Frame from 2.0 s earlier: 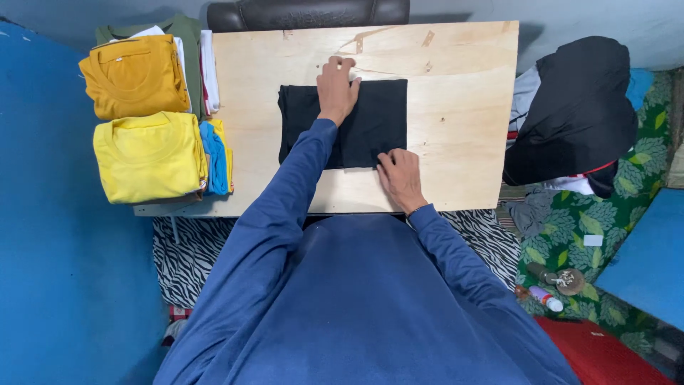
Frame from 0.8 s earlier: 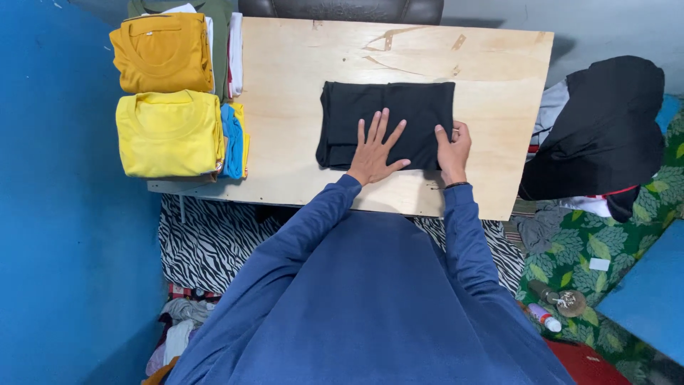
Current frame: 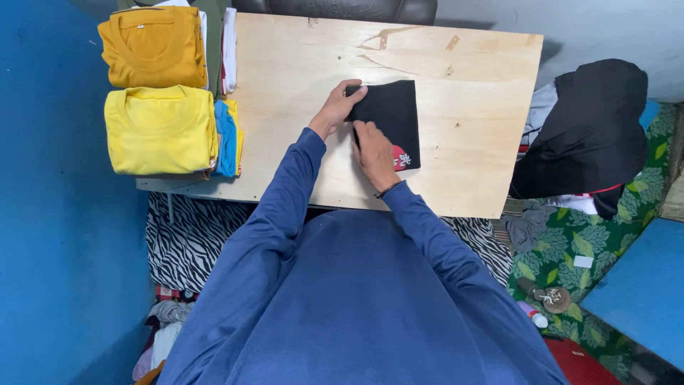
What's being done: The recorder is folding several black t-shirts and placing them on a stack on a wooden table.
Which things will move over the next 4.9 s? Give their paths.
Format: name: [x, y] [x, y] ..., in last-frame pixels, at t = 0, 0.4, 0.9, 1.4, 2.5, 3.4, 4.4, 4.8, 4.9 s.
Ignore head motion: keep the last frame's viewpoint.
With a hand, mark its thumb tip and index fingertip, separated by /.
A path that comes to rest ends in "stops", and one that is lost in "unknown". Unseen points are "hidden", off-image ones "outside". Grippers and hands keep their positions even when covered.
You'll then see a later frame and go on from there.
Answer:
black t-shirt with red circle and white characters: [384, 124] [375, 127] [378, 129] [382, 127] [370, 148] [369, 144] stops
left hand: [365, 89]/[362, 84] [356, 95]/[351, 77] [351, 142]/[355, 135] [337, 115]/[349, 120] [339, 131]/[335, 125] [334, 110]/[332, 111] [331, 113]/[328, 110] [337, 107]/[332, 109] [336, 107]/[330, 107]
right hand: [354, 143]/[356, 126] [338, 166]/[339, 148] [408, 129]/[419, 123] [391, 134]/[396, 119] [401, 124]/[404, 114] [409, 113]/[415, 113] [413, 121]/[415, 127] [412, 114]/[416, 122] [413, 114]/[417, 122]

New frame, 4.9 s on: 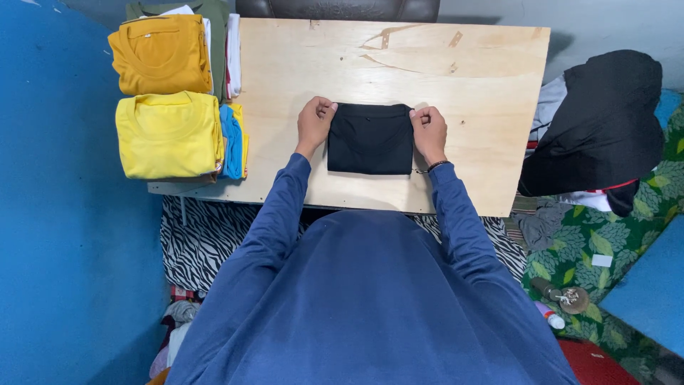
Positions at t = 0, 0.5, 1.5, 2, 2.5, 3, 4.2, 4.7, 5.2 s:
black t-shirt with red circle and white characters: [370, 139] [371, 138] [371, 138] [371, 138] [376, 133] [312, 117] [43, 58] [39, 50] [118, 55]
left hand: [335, 106]/[330, 106] [373, 155]/[371, 127] [374, 151]/[363, 114] [373, 148]/[361, 113] [348, 136]/[332, 133] [285, 121]/[267, 105] [102, 51]/[52, 26] [98, 40]/[55, 12] [342, 38]/outside
right hand: [413, 110]/[417, 117] [374, 155]/[383, 126] [374, 145]/[391, 111] [380, 140]/[395, 108] [398, 137]/[416, 130] [346, 115]/[352, 102] [124, 45]/[140, 33] [232, 66]/[242, 59] [423, 75]/[435, 67]

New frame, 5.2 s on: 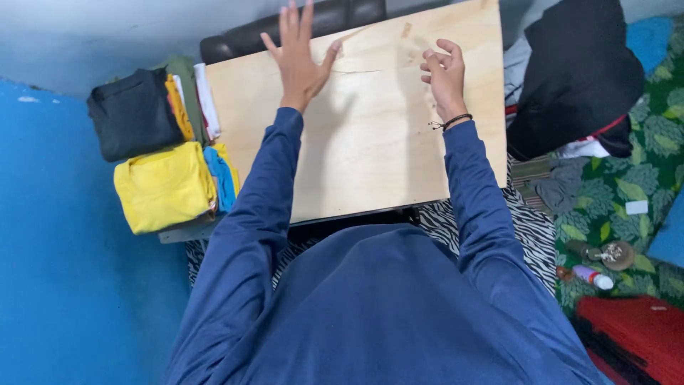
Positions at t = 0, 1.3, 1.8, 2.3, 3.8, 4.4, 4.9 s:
black t-shirt with pink ring samurai print: [575, 77] [640, 19] [527, 4] [351, 30] [383, 83] [369, 80] [370, 85]
left hand: [339, 44]/[307, 5] [464, 89]/[456, 58] [416, 45]/[405, 3] [196, 27]/[201, 38] [167, 91]/[161, 86] [281, 65]/[268, 60] [302, 166]/[278, 175]
right hand: [426, 54]/[435, 43] outside unknown

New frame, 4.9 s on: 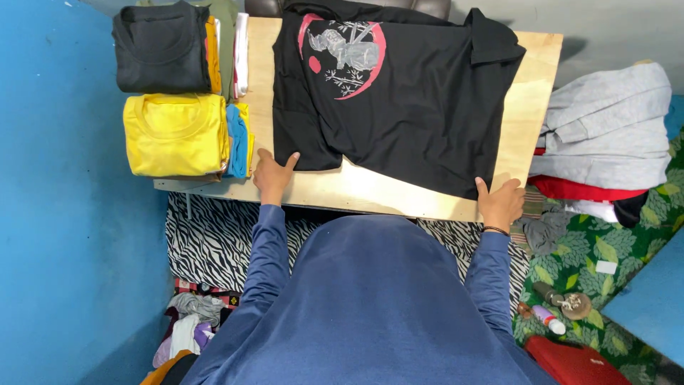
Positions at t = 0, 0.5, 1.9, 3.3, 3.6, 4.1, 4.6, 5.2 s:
black t-shirt with pink ring samurai print: [395, 98] [390, 100] [646, 9] [389, 114] [389, 100] [398, 77] [396, 79] [393, 84]
left hand: [300, 157]/[272, 158] [253, 149]/[258, 145] [142, 12]/outside [246, 208]/[241, 204] [230, 152]/[221, 147] [244, 47]/[237, 43] [265, 85]/[255, 79] [254, 124]/[252, 126]
right hand: [477, 181]/[507, 186] [512, 169]/[511, 174] unknown

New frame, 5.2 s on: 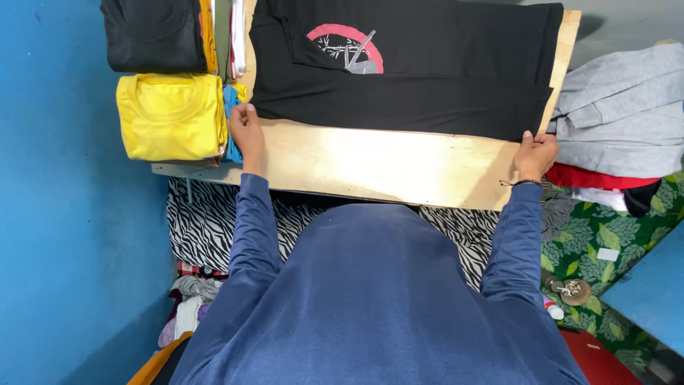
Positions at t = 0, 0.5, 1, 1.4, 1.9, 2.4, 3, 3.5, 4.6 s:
black t-shirt with pink ring samurai print: [401, 66] [404, 73] [405, 95] [411, 91] [416, 84] [415, 85] [413, 83] stops
left hand: [256, 108]/[254, 110] [254, 122]/[246, 118] [261, 153]/[248, 144] [304, 107]/[313, 92] [316, 64]/[311, 60] [293, 66]/[297, 49] [276, 70]/[271, 59] [269, 55]/[270, 50] [274, 111]/[270, 97]
right hand: [526, 131]/[535, 140] [531, 149]/[548, 151] [519, 190]/[540, 183] [521, 144]/[526, 133] [520, 131]/[526, 126] [429, 97]/[436, 90] [332, 71]/[336, 61] [340, 55]/[345, 50] [326, 144]/[323, 121]

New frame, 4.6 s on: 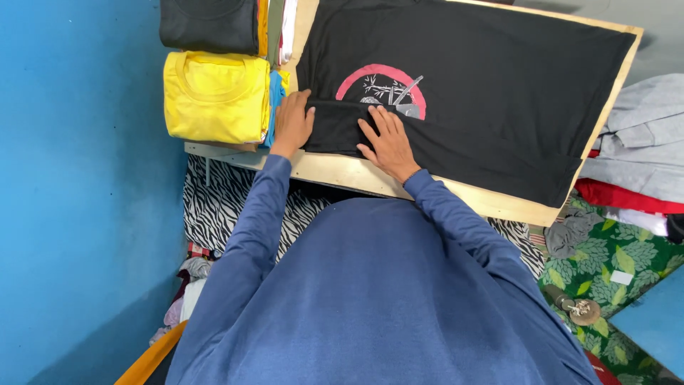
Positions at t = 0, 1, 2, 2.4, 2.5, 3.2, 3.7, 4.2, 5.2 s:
black t-shirt with pink ring samurai print: [454, 94] [456, 97] [464, 100] [461, 112] [464, 114] [456, 112] [458, 109] [450, 106] [461, 136]
left hand: [310, 107]/[308, 93] [368, 138]/[370, 109] [329, 152]/[334, 141] [334, 167]/[332, 157] [344, 160]/[338, 150] [435, 43]/[451, 19] [422, 39]/[422, 21] outside [345, 72]/[349, 59]
right hand: [360, 147]/[361, 124] [415, 160]/[437, 129] [515, 205]/[519, 195] [512, 214]/[516, 208] [520, 204]/[525, 200] [493, 60]/[498, 34] [499, 60]/[503, 44] [574, 69]/[585, 58] [613, 141]/[614, 138]

